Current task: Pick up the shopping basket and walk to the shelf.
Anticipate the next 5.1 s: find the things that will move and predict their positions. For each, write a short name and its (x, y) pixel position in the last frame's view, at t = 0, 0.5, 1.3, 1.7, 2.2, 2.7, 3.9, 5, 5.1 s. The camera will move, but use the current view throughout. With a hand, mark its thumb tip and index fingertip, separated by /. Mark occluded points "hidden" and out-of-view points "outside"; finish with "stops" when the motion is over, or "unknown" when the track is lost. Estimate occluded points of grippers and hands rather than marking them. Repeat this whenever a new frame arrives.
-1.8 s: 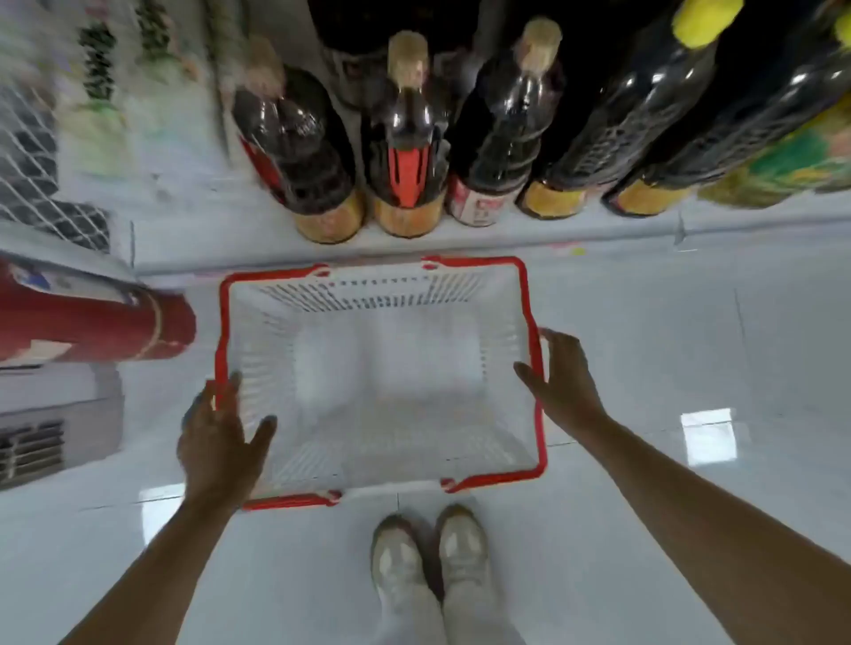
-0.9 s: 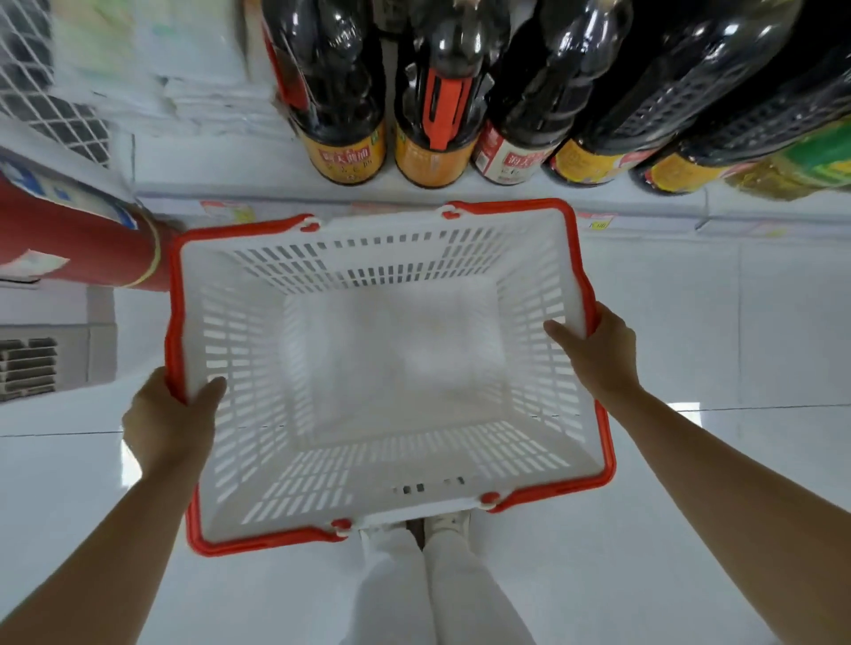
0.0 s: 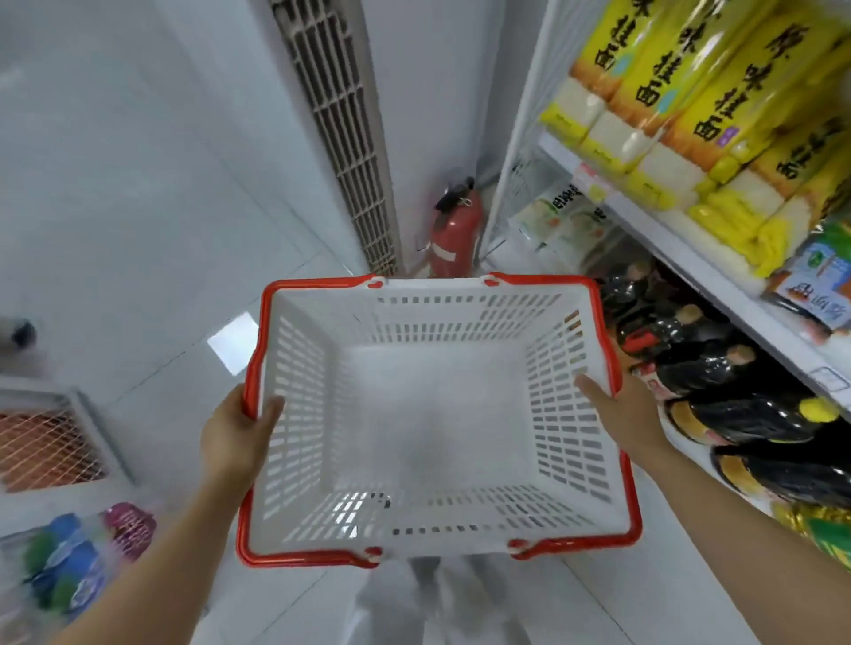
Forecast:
white shopping basket with red handles: (436, 419) (178, 396) outside outside outside outside outside outside outside
left hand: (278, 395)/(270, 399) outside outside outside outside outside outside outside outside
right hand: (579, 377)/(583, 359) (330, 293)/(347, 275) (77, 114)/(89, 117) (2, 33)/(32, 43) outside outside outside outside outside

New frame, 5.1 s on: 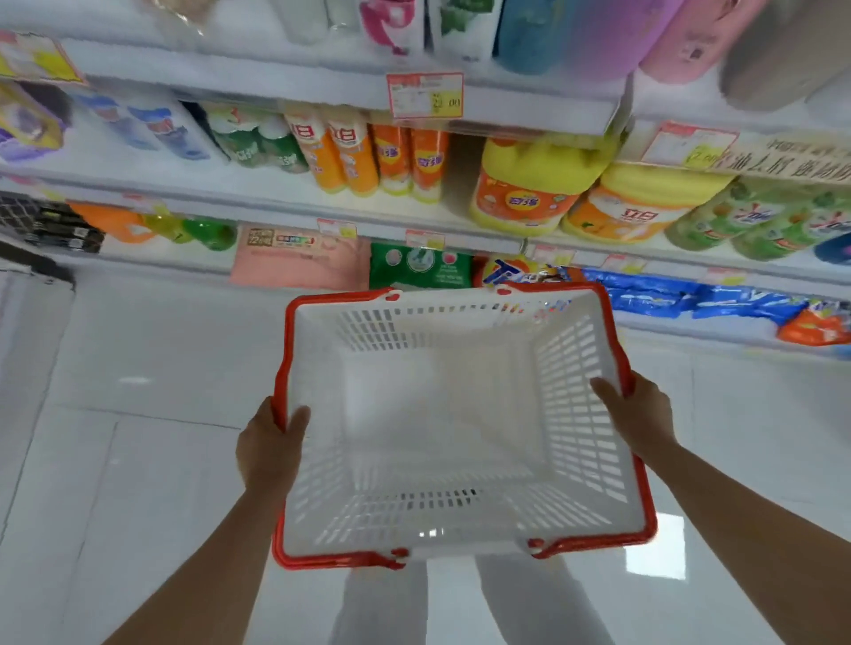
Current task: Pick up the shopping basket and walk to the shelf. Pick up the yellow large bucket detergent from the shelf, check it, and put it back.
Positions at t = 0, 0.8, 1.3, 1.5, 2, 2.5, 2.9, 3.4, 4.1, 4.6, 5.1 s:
white shopping basket with red handles: (456, 426) (472, 383) (489, 382) stops
yellow detergent jug with orange pump: (535, 184) (535, 184) (535, 184) (535, 184) (529, 182) (527, 225) (529, 298) (543, 309) (554, 325) (563, 303) (547, 302)
left hand: (302, 407)/(290, 423) (385, 363)/(376, 367) (412, 330)/(394, 311) (474, 271)/(463, 245) (504, 222)/(483, 167) (497, 248)/(484, 193) (509, 304)/(501, 267) (524, 328)/(510, 270) (527, 341)/(521, 283) (554, 356)/(532, 271) (546, 346)/(543, 287)
right hand: (594, 382)/(605, 390) (564, 382)/(570, 389) (570, 346)/(592, 335) (570, 286)/(583, 274) (530, 200)/(611, 162) (530, 248)/(597, 207) (552, 311)/(584, 257) (571, 316)/(594, 285) (599, 325)/(578, 302) (595, 322)/(588, 289) (573, 321)/(586, 283)

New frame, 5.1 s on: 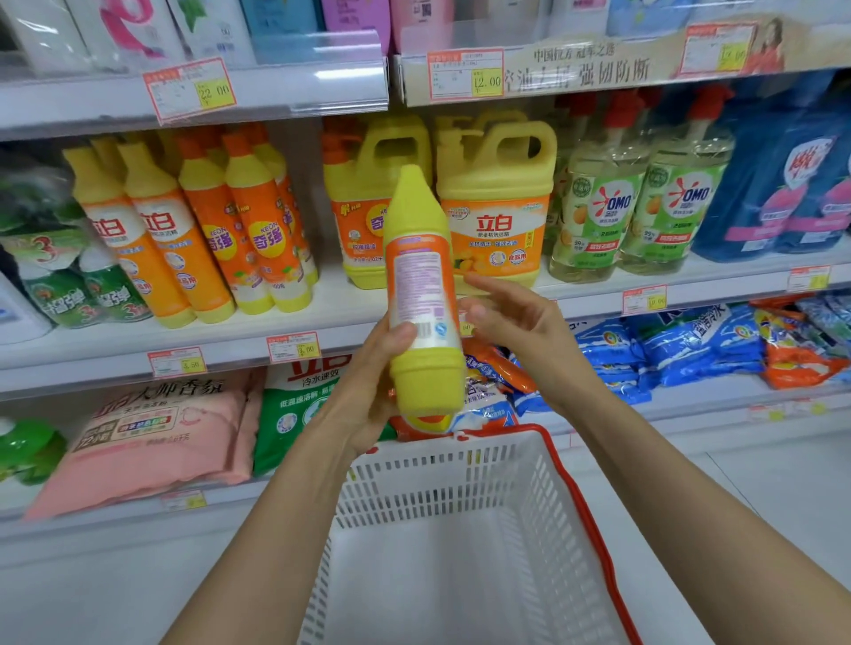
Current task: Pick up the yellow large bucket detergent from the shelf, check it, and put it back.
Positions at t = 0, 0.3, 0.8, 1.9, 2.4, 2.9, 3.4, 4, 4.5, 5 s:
yellow detergent jug with orange pump: (423, 299) (436, 320) (416, 316) (273, 433) (197, 512) (252, 588) (305, 570) stops
left hand: (431, 332)/(426, 312) (410, 342)/(440, 335) (415, 359)/(403, 325) (193, 485)/(176, 432) (126, 557)/(107, 514) (188, 608)/(174, 578) (241, 586)/(233, 560) (223, 392)/(231, 363) (322, 334)/(320, 298) (325, 328)/(323, 293)
right hand: (467, 312)/(467, 275) (454, 338)/(481, 276) (423, 317)/(459, 283) (248, 364)/(262, 350) (135, 503)/(147, 483) (204, 574)/(220, 550) (268, 567)/(280, 542) (307, 324)/(315, 302) (357, 209)/(411, 137) (354, 201)/(412, 130)

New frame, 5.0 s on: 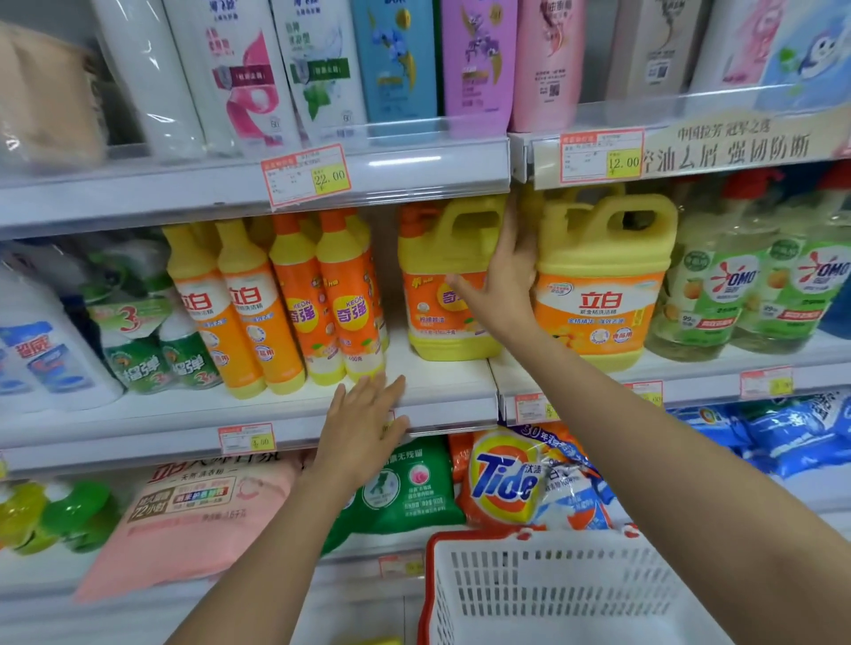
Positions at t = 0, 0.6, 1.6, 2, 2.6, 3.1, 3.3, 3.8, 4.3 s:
yellow detergent jug with orange pump: (452, 279) (453, 293) (431, 370) (408, 388) (411, 418) (385, 416) (397, 415) (394, 429) (412, 408)
left hand: (405, 408)/(402, 367) (404, 407)/(398, 367) (386, 441)/(369, 409) (404, 478)/(377, 442) (420, 490)/(395, 430) (343, 481)/(387, 429) (350, 451)/(375, 436) (336, 429)/(349, 424) (380, 500)/(339, 415)
right hand: (444, 274)/(510, 203) (444, 315)/(485, 293) (458, 414)/(462, 355) (443, 423)/(442, 395) (434, 416)/(433, 416) (405, 464)/(426, 388) (427, 452)/(437, 389) (448, 455)/(427, 396) (453, 405)/(445, 423)

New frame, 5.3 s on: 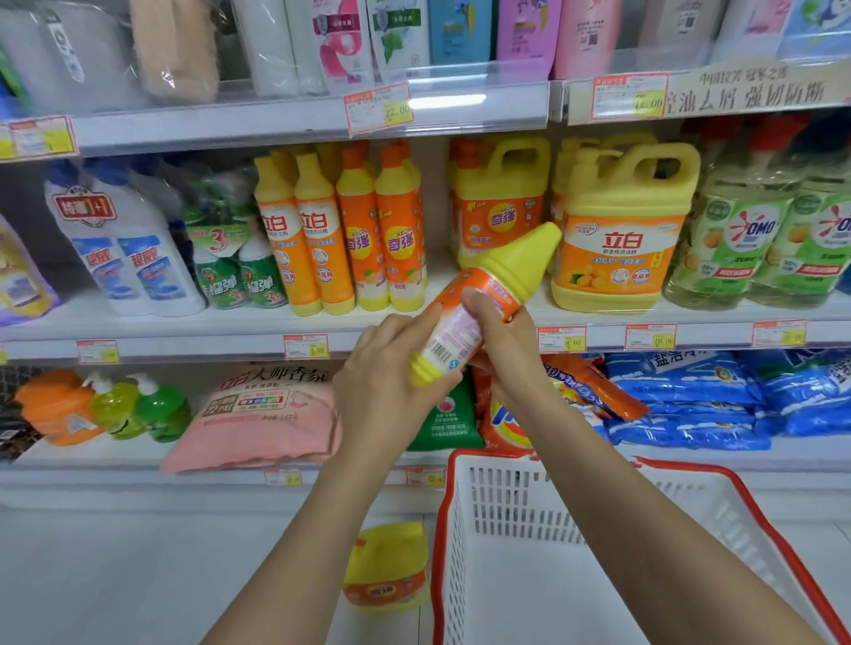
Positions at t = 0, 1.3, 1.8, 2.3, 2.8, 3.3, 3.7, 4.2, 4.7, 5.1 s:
yellow detergent jug with orange pump: (481, 306) (389, 402) (369, 477) (386, 513) (385, 553) (375, 570) stops
yellow detergent jug with orange pump: (500, 197) (500, 197) (500, 197) (500, 197) (500, 197) (500, 197) (500, 197) (495, 210) (483, 218) (487, 223)
left hand: (461, 369)/(438, 304) (361, 465)/(346, 410) (341, 485)/(329, 445) (358, 563)/(349, 497) (338, 628)/(332, 578) (312, 530)/(302, 524) (425, 330)/(428, 293) (429, 337)/(434, 305) stops
right hand: (457, 295)/(471, 298) (403, 342)/(405, 329) (366, 447)/(371, 440) (388, 502)/(395, 494) (380, 542)/(385, 525) (367, 494)/(365, 475) (482, 239)/(498, 210) (481, 224)/(542, 204) (474, 241)/(508, 227) (484, 239)/(505, 243)

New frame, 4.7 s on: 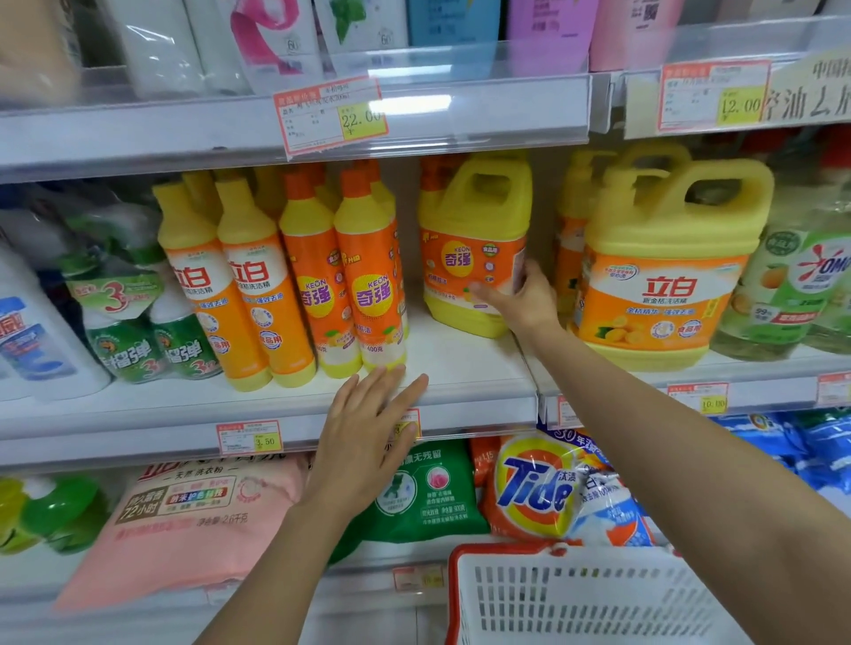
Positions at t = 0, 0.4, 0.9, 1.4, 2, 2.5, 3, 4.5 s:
yellow detergent jug with orange pump: (475, 249) (483, 259) (469, 349) (462, 432) (441, 452) (436, 383) (446, 390) (400, 450)
left hand: (414, 418)/(423, 373) (414, 422)/(423, 373) (434, 380)/(429, 367) (418, 475)/(397, 414) (376, 471)/(370, 458) (402, 501)/(346, 416) (556, 553)/(402, 388) (390, 537)/(328, 467)
right hand: (468, 282)/(507, 261) (485, 285)/(508, 285) (515, 375)/(501, 377) (536, 429)/(531, 364) (535, 423)/(488, 403) (516, 465)/(515, 350) (476, 431)/(481, 385) (444, 432)/(456, 393)

